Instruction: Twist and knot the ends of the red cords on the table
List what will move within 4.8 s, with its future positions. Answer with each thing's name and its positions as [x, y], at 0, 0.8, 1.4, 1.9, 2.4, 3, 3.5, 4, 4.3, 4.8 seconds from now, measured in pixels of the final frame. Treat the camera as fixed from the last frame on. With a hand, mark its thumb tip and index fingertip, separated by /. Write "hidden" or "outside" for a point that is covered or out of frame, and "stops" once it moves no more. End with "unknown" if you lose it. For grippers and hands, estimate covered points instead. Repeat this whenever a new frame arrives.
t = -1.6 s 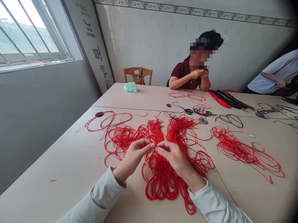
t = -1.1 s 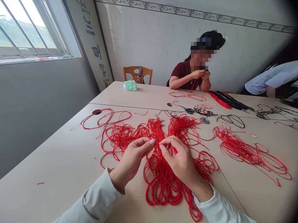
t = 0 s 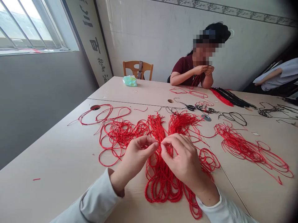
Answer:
red cord: [160, 144] [160, 145] [157, 147] [158, 147] [158, 147] [159, 143] [157, 143] [148, 135] [159, 141] [161, 145]
left hand: [161, 144]/[159, 148] [157, 148]/[162, 149] [159, 149]/[154, 155] [160, 147]/[158, 153] [159, 151]/[157, 156] [159, 143]/[157, 148] [157, 142]/[157, 146] [149, 132]/[149, 137] [158, 141]/[159, 142] [160, 146]/[160, 148]
right hand: [165, 144]/[163, 146] [162, 149]/[164, 150] [164, 149]/[156, 149] [163, 145]/[160, 146] [163, 146]/[165, 152] [165, 143]/[167, 145] [161, 145]/[161, 146] [148, 178]/[150, 178] [166, 142]/[164, 144] [166, 144]/[164, 147]

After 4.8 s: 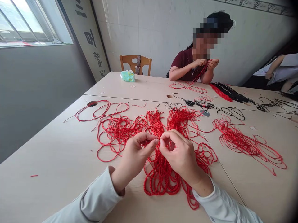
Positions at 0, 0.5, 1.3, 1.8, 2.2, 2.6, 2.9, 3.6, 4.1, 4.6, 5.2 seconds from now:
left hand: [159, 141]/[159, 143] [159, 139]/[159, 144] [159, 139]/[158, 144] [159, 138]/[157, 142] [155, 135]/[155, 141] [153, 134]/[153, 138] [157, 136]/[156, 140] [160, 139]/[158, 143] [161, 140]/[159, 146] [159, 139]/[160, 142] [158, 143]/[160, 144]
right hand: [164, 139]/[162, 143] [165, 141]/[163, 146] [163, 140]/[163, 142] [162, 142]/[163, 144] [161, 142]/[162, 144] [161, 142]/[161, 145] [157, 138]/[157, 140] [163, 139]/[163, 135] [172, 131]/[171, 131] [164, 139]/[163, 142] [163, 142]/[164, 144]

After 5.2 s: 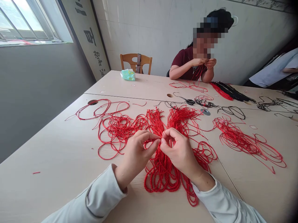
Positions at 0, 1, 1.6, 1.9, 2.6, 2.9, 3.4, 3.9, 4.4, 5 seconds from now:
left hand: [159, 141]/[160, 142] [159, 138]/[159, 142] [158, 141]/[161, 143] [156, 137]/[156, 141] [156, 138]/[157, 141] [156, 140]/[158, 142] [158, 137]/[157, 141] [160, 137]/[158, 141] [159, 134]/[160, 138] [159, 137]/[159, 140]
right hand: [163, 140]/[164, 142] [163, 138]/[163, 141] [162, 142]/[164, 143] [161, 137]/[163, 139] [162, 136]/[163, 137] [165, 136]/[165, 139] [162, 134]/[161, 134] [161, 136]/[160, 137] [164, 137]/[166, 135] [163, 137]/[162, 140]

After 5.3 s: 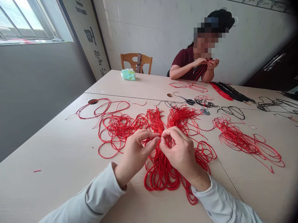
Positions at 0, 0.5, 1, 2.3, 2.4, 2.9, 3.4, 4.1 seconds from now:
left hand: [157, 139]/[160, 138] [157, 139]/[161, 138] [158, 138]/[159, 141] [157, 136]/[157, 140] [157, 135]/[158, 140] [156, 133]/[155, 141] stops
right hand: [165, 137]/[163, 139] [165, 137]/[162, 139] [164, 139]/[163, 143] [162, 140]/[162, 141] [160, 139]/[162, 140] [162, 141]/[162, 143] [161, 138]/[161, 141] [157, 138]/[161, 139]

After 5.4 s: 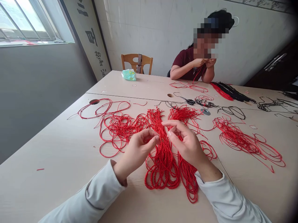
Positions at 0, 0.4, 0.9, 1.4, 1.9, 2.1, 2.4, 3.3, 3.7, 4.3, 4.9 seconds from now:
red cord: [161, 135] [160, 136] [161, 138] [162, 138] [162, 135] [157, 133] [159, 128] [160, 135] [159, 141] [159, 145] [159, 138]
left hand: [162, 137]/[161, 141] [161, 138]/[161, 142] [159, 141]/[161, 144] [158, 141]/[160, 145] [159, 138]/[159, 144] [157, 133]/[158, 138] [155, 130]/[153, 133] [160, 136]/[159, 142] [161, 140]/[157, 148] [159, 146]/[156, 152] [157, 139]/[156, 146]
right hand: [170, 132]/[163, 126] [165, 135]/[163, 135] [167, 139]/[165, 141] [168, 136]/[167, 138] [171, 130]/[169, 131] [164, 137]/[160, 130] [170, 130]/[167, 130] [163, 133]/[166, 135] [164, 141]/[161, 145] [164, 146]/[162, 150] [165, 139]/[162, 140]

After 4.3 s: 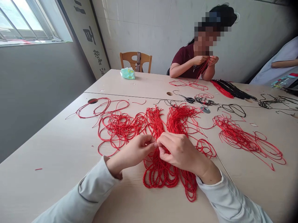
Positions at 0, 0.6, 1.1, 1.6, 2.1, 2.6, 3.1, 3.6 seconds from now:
red cord: [158, 144] [157, 137] [159, 139] [157, 134] [158, 138] [159, 138] [163, 134] [155, 132]
left hand: [157, 144]/[155, 151] [155, 138]/[154, 144] [156, 139]/[155, 145] [155, 131]/[155, 138] [160, 137]/[157, 141] [161, 141]/[159, 146] [160, 139]/[158, 143] [157, 136]/[153, 141]
right hand: [163, 145]/[160, 149] [163, 138]/[161, 139] [163, 139]/[163, 143] [160, 137]/[160, 139] [160, 139]/[160, 141] [162, 136]/[162, 137] [173, 123]/[176, 124] [161, 134]/[156, 131]

